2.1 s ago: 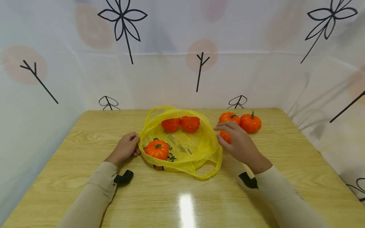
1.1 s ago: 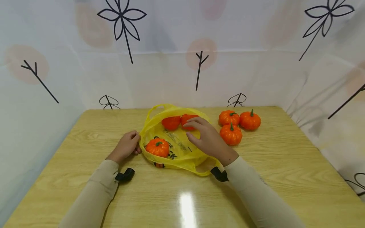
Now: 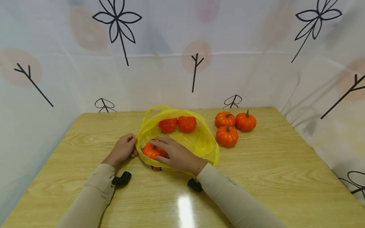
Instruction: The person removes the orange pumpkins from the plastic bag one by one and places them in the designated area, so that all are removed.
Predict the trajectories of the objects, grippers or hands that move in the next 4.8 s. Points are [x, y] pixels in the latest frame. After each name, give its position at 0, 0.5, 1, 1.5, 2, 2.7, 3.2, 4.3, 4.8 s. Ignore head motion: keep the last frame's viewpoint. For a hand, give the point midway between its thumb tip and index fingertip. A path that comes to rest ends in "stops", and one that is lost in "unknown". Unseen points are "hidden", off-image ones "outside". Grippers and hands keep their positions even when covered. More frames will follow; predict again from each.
small orange pumpkin: [154, 151] [154, 152] [157, 151] [162, 151] [166, 150] [170, 153] [180, 150] [207, 134] [220, 125]
right hand: [157, 150] [157, 155] [160, 154] [165, 154] [170, 154] [176, 158] [186, 156] [214, 137] [226, 129]

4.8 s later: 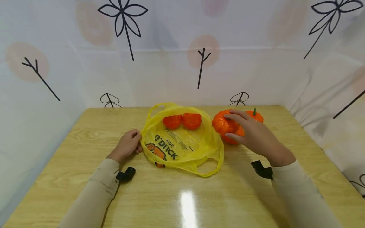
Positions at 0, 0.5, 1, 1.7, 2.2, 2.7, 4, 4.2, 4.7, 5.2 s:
small orange pumpkin: [225, 123] [239, 119] [248, 119] [252, 125] [250, 127] [248, 130] stops
right hand: [232, 127] [246, 121] [254, 120] [257, 126] [255, 130] [253, 132] [191, 131] [187, 130] [188, 123] [191, 120]

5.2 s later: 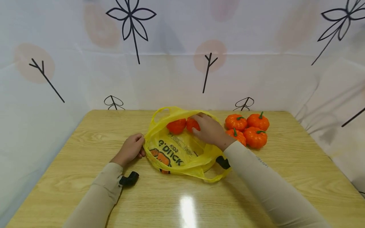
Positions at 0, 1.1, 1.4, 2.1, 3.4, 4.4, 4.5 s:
small orange pumpkin: [176, 125] [176, 125] [176, 125] [174, 124] [175, 139] [176, 144] [177, 145]
small orange pumpkin: [194, 125] [195, 122] [195, 120] [185, 119] stops
left hand: [149, 143] [171, 114] [171, 105] [169, 101] [162, 110] [164, 115] [165, 115]
right hand: [196, 124] [197, 121] [194, 123] [179, 120] [178, 140] [179, 146] [180, 147]

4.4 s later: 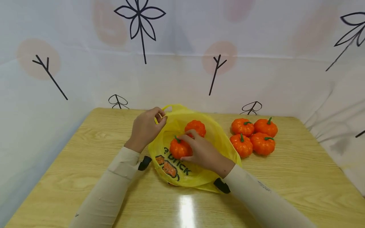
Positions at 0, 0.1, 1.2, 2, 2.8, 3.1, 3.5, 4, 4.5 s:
small orange pumpkin: [181, 148] [182, 149] [202, 160] [216, 157] [233, 134] [243, 128] [261, 122] [274, 123] [281, 126]
right hand: [184, 150] [186, 151] [208, 163] [221, 160] [240, 139] [250, 131] [267, 123] [282, 121] [289, 123]

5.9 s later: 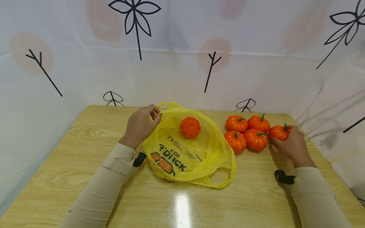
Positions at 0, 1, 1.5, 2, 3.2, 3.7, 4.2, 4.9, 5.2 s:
small orange pumpkin: [190, 127] [190, 127] [190, 127] [190, 127] [190, 127] [187, 126] [186, 127] [184, 127] [183, 127]
right hand: [287, 131] [280, 119] [243, 125] [223, 129] [191, 133] [188, 130] stops

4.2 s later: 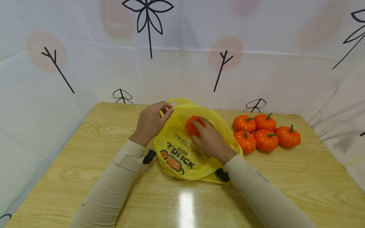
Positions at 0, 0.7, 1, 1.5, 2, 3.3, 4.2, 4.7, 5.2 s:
small orange pumpkin: [195, 126] [193, 127] [192, 127] [193, 127] [190, 131] [195, 142] [225, 145] [241, 146] [253, 148]
right hand: [197, 129] [196, 129] [195, 129] [194, 129] [192, 131] [198, 145] [231, 147] [245, 148] [258, 149]

